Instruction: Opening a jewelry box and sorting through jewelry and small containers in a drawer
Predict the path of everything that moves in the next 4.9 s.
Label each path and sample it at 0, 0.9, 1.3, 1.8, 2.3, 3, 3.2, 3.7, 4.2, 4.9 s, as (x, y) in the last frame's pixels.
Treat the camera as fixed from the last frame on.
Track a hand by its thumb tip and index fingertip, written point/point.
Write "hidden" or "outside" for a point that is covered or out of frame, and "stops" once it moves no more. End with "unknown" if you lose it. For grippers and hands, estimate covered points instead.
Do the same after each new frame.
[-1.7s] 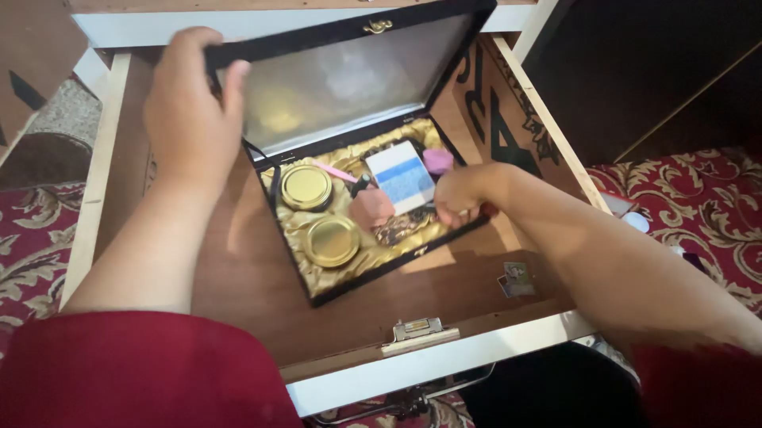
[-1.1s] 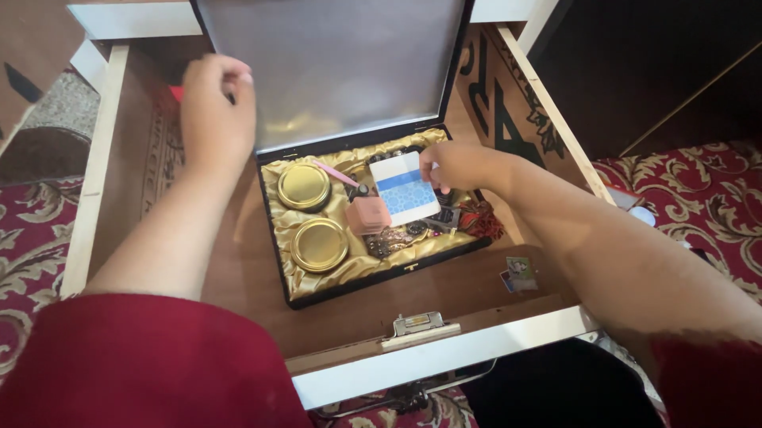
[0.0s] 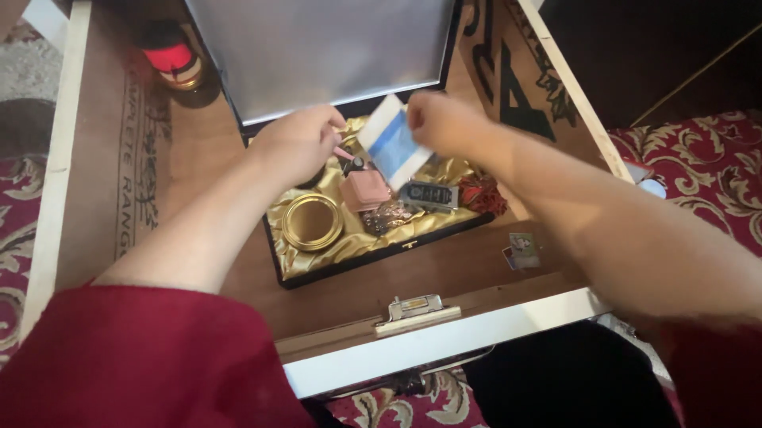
blue and white packet: (394, 141) (271, 85) (243, 172) (266, 203) (279, 199) stops
small peach-pink ring box: (366, 189) (366, 189) (366, 189) (357, 189) (356, 193) (341, 113) (352, 117) (366, 113) (367, 104) (359, 90)
left hand: (335, 141)/(343, 133) (261, 71)/(260, 67) (240, 151)/(237, 154) (264, 167)/(243, 187) (311, 157)/(313, 160) (367, 145)/(336, 105) (384, 157)/(350, 109) (392, 155)/(353, 98) (373, 138)/(357, 72) (343, 115)/(356, 38)
right hand: (416, 146)/(412, 140) (377, 119)/(375, 122) (382, 178)/(374, 165) (377, 207)/(346, 161) (380, 211)/(353, 173) (391, 113)/(356, 48) (354, 129)/(361, 106) (375, 108)/(374, 88) (379, 94)/(370, 87) (382, 95)/(366, 79)

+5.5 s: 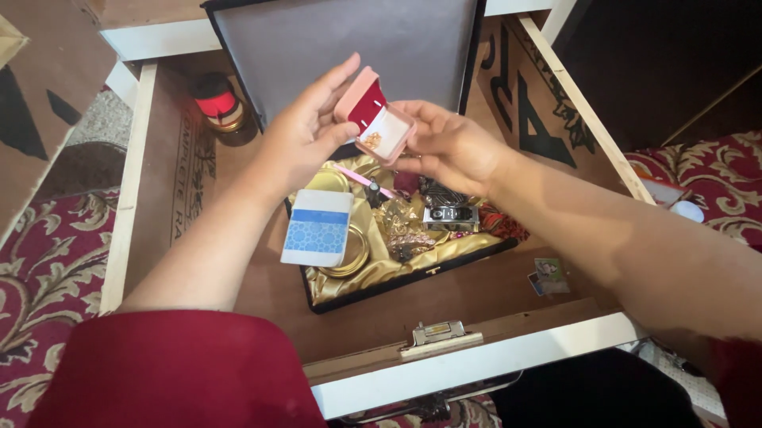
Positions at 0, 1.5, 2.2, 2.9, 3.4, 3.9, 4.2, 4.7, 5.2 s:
small peach-pink ring box: (375, 119) (383, 128) (372, 110) (379, 123) (379, 120) (385, 131) (390, 139) (401, 151) (392, 150)
left hand: (358, 129)/(356, 59) (357, 117)/(368, 114) (357, 129)/(343, 91) (370, 154)/(359, 90) (371, 146)/(353, 80) (379, 172)/(362, 108) (384, 186)/(366, 128) (385, 199)/(380, 149) (394, 202)/(383, 120)
right hand: (404, 145)/(385, 113) (389, 163)/(377, 109) (406, 129)/(382, 105) (412, 122)/(385, 101) (409, 115)/(380, 109) (419, 103)/(392, 109) (417, 98)/(399, 119) (393, 115)/(394, 117) (395, 102)/(390, 113)

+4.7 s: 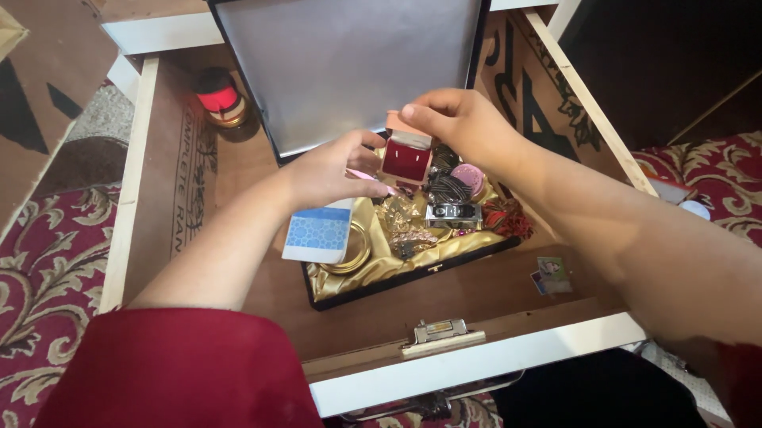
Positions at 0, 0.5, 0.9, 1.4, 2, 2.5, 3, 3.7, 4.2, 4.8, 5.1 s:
small peach-pink ring box: (407, 149) (399, 147) (395, 137) (387, 129) (368, 142) (322, 197) (322, 206) (329, 210) stops
gold bangle bracelet: hidden hidden hidden hidden hidden hidden hidden hidden (392, 141) (383, 122) (384, 112)
left hand: (391, 196)/(386, 146) (400, 200)/(390, 117) (398, 182)/(385, 125) (394, 149)/(373, 143) (370, 136)/(355, 126) (325, 176)/(331, 179) (332, 175)/(342, 177) (335, 169)/(344, 173) (343, 159)/(358, 155) (367, 113)/(373, 133) (371, 97)/(362, 133)
right hand: (400, 112)/(401, 114) (403, 98)/(397, 109) (402, 105)/(391, 98) (390, 134)/(372, 105) (403, 126)/(387, 98) (444, 165)/(437, 162) (435, 198)/(432, 171) (387, 178)/(378, 177) (406, 139)/(399, 123) (387, 114)/(385, 121) (396, 94)/(406, 120)

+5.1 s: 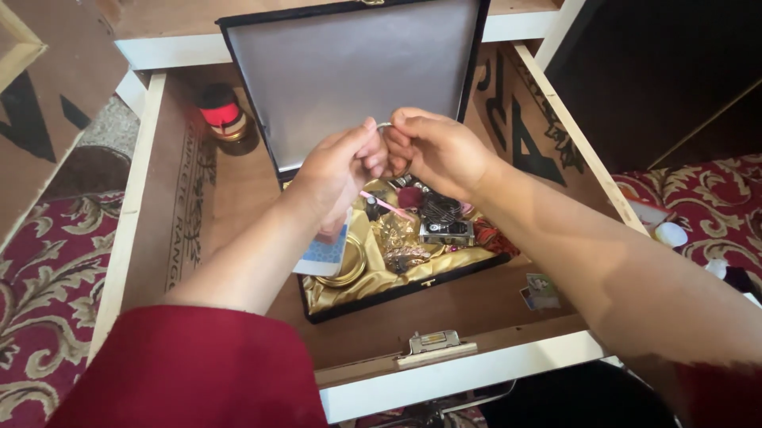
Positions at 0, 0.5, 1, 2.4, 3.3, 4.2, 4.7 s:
gold bangle bracelet: (385, 133) (386, 127) (379, 132) (295, 191) (291, 202) (292, 198) (290, 205)
left hand: (372, 119)/(363, 152) (375, 114)/(363, 148) (330, 82)/(336, 121) (289, 47)/(339, 41) (354, 48)/(370, 44) (386, 54)/(398, 47) (390, 54)/(402, 48)
right hand: (397, 117)/(405, 142) (400, 115)/(415, 140) (419, 84)/(412, 110) (328, 205)/(281, 192) (322, 217)/(275, 193) (319, 208)/(276, 198) (319, 217)/(279, 199)

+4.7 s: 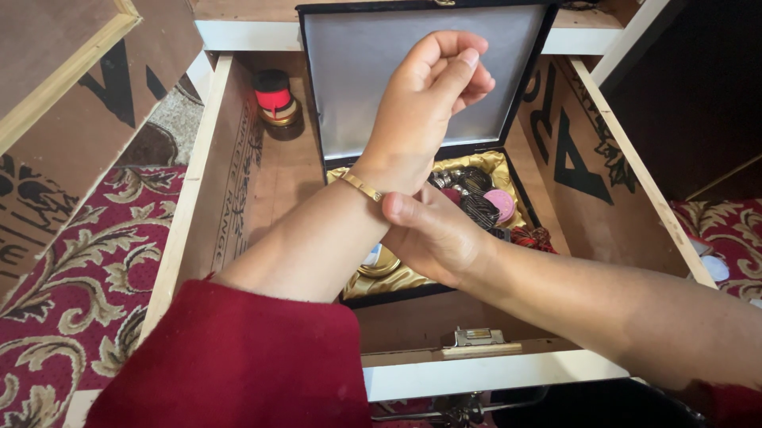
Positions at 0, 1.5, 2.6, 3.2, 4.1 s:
gold bangle bracelet: (362, 187) (368, 211) (355, 226) (390, 199) (351, 240)
round pink container: (499, 207) (499, 207) (499, 207) (500, 203) (439, 184)
round pink lid: (499, 203) (499, 203) (499, 203) (501, 198) (445, 174)
left hand: (472, 55)/(483, 51) (429, 188)/(429, 191) (411, 228)/(409, 223) (445, 212)/(447, 204) (434, 209)/(429, 163)
right hand: (394, 201)/(346, 181) (394, 255)/(359, 175) (504, 185)/(496, 188) (483, 199)/(487, 190) (423, 201)/(426, 179)

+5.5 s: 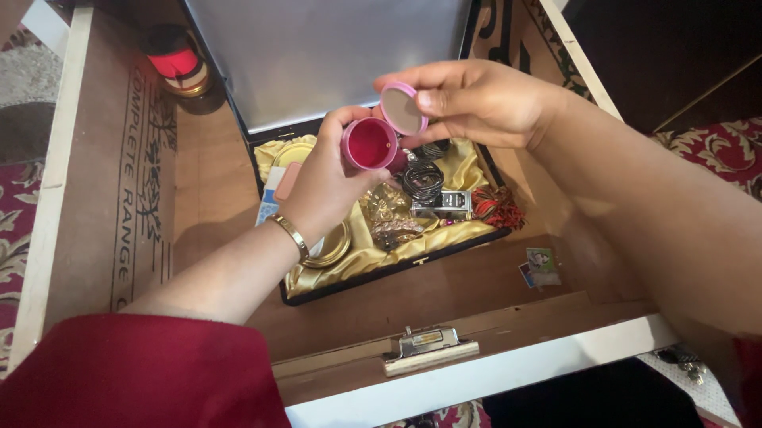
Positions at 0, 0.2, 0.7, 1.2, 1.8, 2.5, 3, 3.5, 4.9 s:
gold bangle bracelet: (290, 234) (283, 228) (268, 222) (270, 210) (220, 167) (271, 182) (272, 177) (265, 187) (268, 217)
round pink container: (369, 144) (363, 134) (330, 121) (366, 116) (251, 33) (314, 72) (317, 71) (315, 78) (334, 118)
round pink lid: (404, 108) (409, 104) (432, 93) (381, 84) hidden hidden hidden hidden hidden
left hand: (391, 175)/(367, 117) (382, 155)/(367, 117) (354, 137)/(329, 106) (389, 150)/(367, 93) (296, 55)/(236, 15) (341, 92)/(319, 58) (343, 92)/(319, 59) (349, 99)/(309, 59) (361, 139)/(338, 102)
right hand: (420, 103)/(379, 86) (422, 96)/(387, 79) (435, 75)/(411, 75) (375, 88)/(375, 89) outside outside outside outside (369, 30)/(344, 28)

